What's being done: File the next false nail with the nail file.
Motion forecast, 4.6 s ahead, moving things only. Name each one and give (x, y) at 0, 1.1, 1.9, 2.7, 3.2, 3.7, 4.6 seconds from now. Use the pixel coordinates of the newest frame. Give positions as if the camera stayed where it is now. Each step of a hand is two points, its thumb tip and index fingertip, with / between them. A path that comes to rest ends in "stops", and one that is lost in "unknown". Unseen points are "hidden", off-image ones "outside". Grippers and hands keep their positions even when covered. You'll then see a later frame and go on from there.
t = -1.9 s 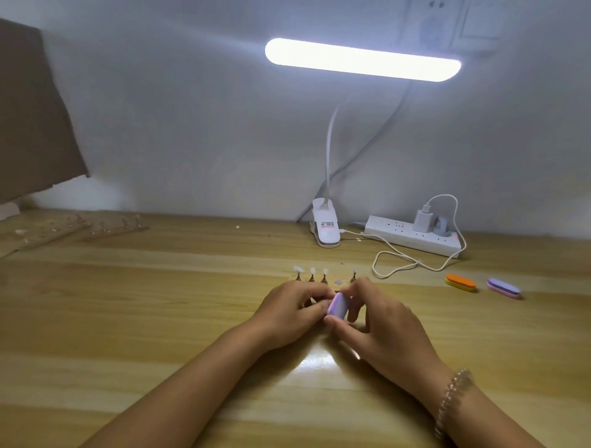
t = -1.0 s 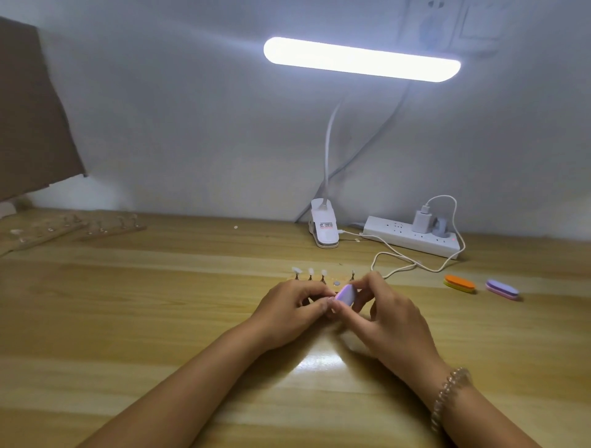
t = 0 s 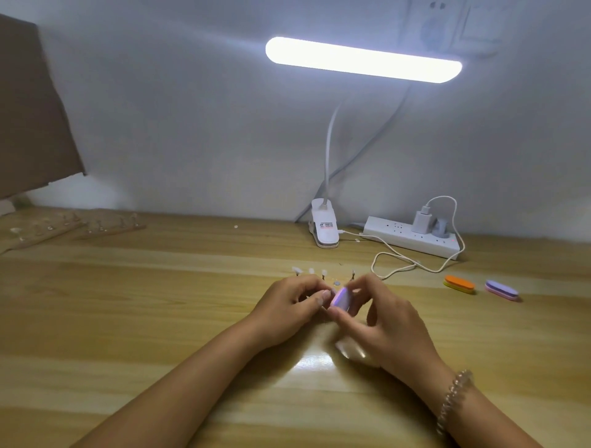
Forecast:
left hand: (324, 294)/(334, 301) (330, 302)/(341, 305) (329, 305)/(338, 308) (324, 299)/(337, 303) stops
right hand: (330, 314)/(350, 295) (338, 300)/(352, 299) (331, 324)/(343, 302) (328, 317)/(344, 295) (334, 308)/(352, 291) (329, 313)/(350, 290) (331, 312)/(356, 292)

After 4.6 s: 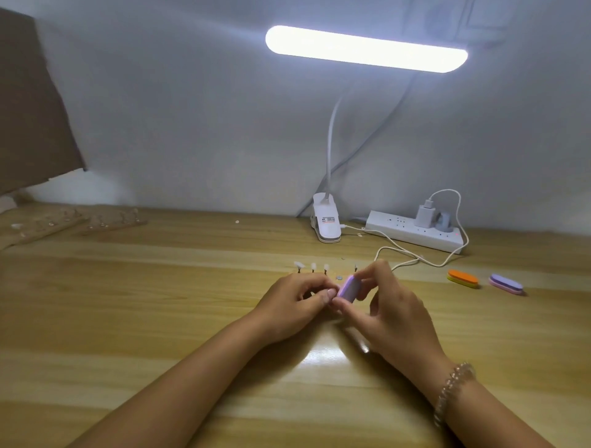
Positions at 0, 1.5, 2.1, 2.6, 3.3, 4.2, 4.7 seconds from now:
purple nail buffer: (349, 288) (336, 307) (346, 295) (336, 300) (341, 296) (336, 295) (357, 278)
right hand: (333, 307)/(358, 286) (325, 321)/(344, 303) (332, 310)/(350, 292) (327, 318)/(346, 294) (333, 306)/(345, 292) (326, 312)/(338, 286) (343, 292)/(357, 276)

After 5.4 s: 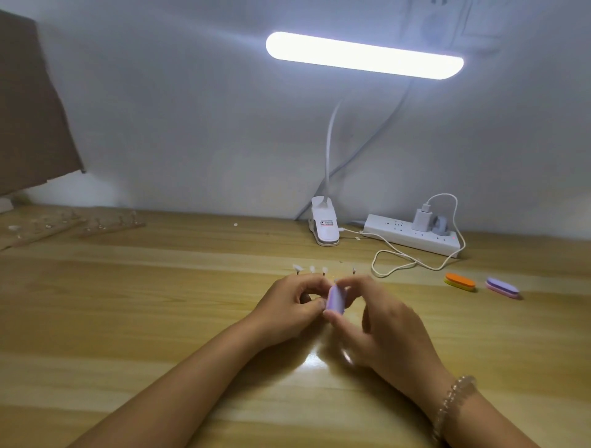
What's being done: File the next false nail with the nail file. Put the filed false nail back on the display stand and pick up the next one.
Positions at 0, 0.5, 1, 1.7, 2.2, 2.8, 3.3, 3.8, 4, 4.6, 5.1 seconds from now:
purple nail buffer: (335, 299) (336, 297) (358, 288) (374, 301) (383, 299) (380, 301) (389, 297) (373, 303) (366, 307) (358, 295) (339, 285)
false nail on metal holder: hidden hidden (337, 295) (345, 293) (359, 286) (354, 289) (339, 276) stops
false nail on metal holder: (354, 272) (354, 272) (354, 272) (354, 272) (354, 272) (354, 272) (371, 286) (351, 294) (341, 293) (341, 303) (328, 287)
rounded wooden nail display stand: (325, 281) (325, 281) (325, 281) (325, 281) (326, 291) (339, 295) (338, 295) (326, 282) stops
left hand: (324, 301)/(337, 300) (323, 298)/(339, 297) (323, 299)/(339, 299) (332, 290)/(325, 276) (312, 297)/(308, 276) (319, 309)/(319, 281) (320, 309)/(317, 282) (297, 277)/(287, 255) (343, 308)/(339, 294) (337, 307)/(346, 304) (323, 287)/(340, 287)
right hand: (326, 314)/(339, 291) (325, 313)/(338, 287) (346, 295)/(365, 287) (345, 301)/(352, 296) (360, 294)/(364, 290) (355, 296)/(359, 287) (367, 288)/(371, 284) (351, 297)/(353, 293) (343, 300)/(345, 294) (352, 308)/(353, 286) (339, 301)/(334, 269)

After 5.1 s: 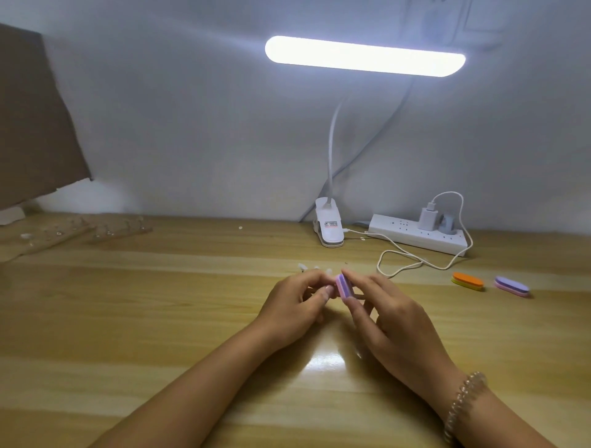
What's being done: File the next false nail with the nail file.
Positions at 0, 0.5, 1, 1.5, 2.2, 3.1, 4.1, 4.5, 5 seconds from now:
purple nail buffer: (344, 286) (354, 291) (343, 302) (344, 301) (356, 291) (352, 288) (353, 288) (344, 302) (346, 300)
left hand: (328, 289)/(345, 289) (333, 300)/(347, 302) (335, 300)/(345, 304) (334, 299)/(345, 303) (337, 297)/(347, 303) (331, 297)/(343, 302) (335, 294)/(344, 304) (330, 296)/(342, 300) (331, 299)/(343, 302)
right hand: (344, 303)/(338, 270) (343, 301)/(359, 293) (335, 314)/(352, 302) (336, 311)/(352, 301) (343, 297)/(360, 296) (342, 303)/(353, 290) (342, 307)/(358, 294) (335, 319)/(353, 300) (337, 313)/(353, 298)

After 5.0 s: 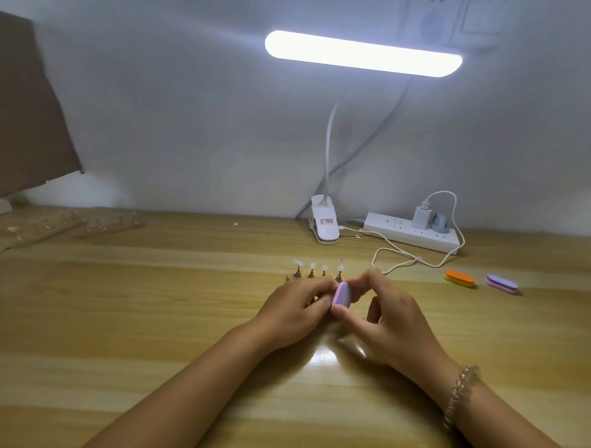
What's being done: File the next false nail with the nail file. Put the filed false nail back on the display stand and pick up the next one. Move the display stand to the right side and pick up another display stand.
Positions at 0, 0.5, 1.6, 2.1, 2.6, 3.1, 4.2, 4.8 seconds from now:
purple nail buffer: (342, 297) (339, 301) (345, 292) (344, 295) (365, 309) (366, 308) (366, 308) (497, 309)
false nail on metal holder: (340, 274) (340, 274) (340, 274) (340, 274) (340, 274) (340, 274) (422, 264) hidden
false nail on metal holder: hidden hidden hidden hidden (340, 295) (363, 275) (440, 270) hidden
rounded wooden nail display stand: (325, 278) (325, 278) (325, 278) (325, 278) (325, 278) (326, 281) (403, 270) outside
left hand: (327, 295)/(339, 298) (327, 293)/(341, 297) (330, 295)/(341, 297) (330, 296)/(343, 298) (333, 296)/(332, 287) (298, 283)/(287, 269) (369, 344)/(352, 303) (516, 301)/(480, 303)
right hand: (334, 308)/(349, 294) (329, 314)/(348, 298) (337, 306)/(350, 290) (340, 307)/(343, 285) (334, 315)/(332, 292) (361, 272)/(360, 274) (427, 285)/(438, 272) outside

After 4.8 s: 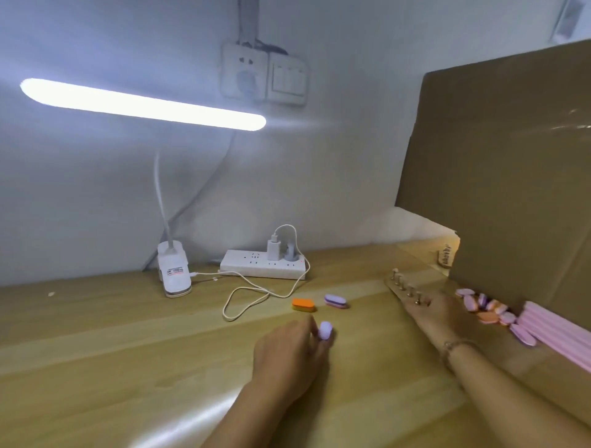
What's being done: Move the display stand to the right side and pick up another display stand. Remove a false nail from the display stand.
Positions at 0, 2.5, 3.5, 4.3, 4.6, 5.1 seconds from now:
purple nail buffer: (325, 331) hidden hidden (247, 307) (239, 312) (241, 306)
wooden display stand with five nails: outside outside hidden (185, 341) (180, 343) (178, 341)
wooden display stand with four nails: outside outside hidden (200, 357) (191, 358) (189, 360)
false nail on metal holder: hidden hidden hidden (171, 357) (161, 354) (153, 357)

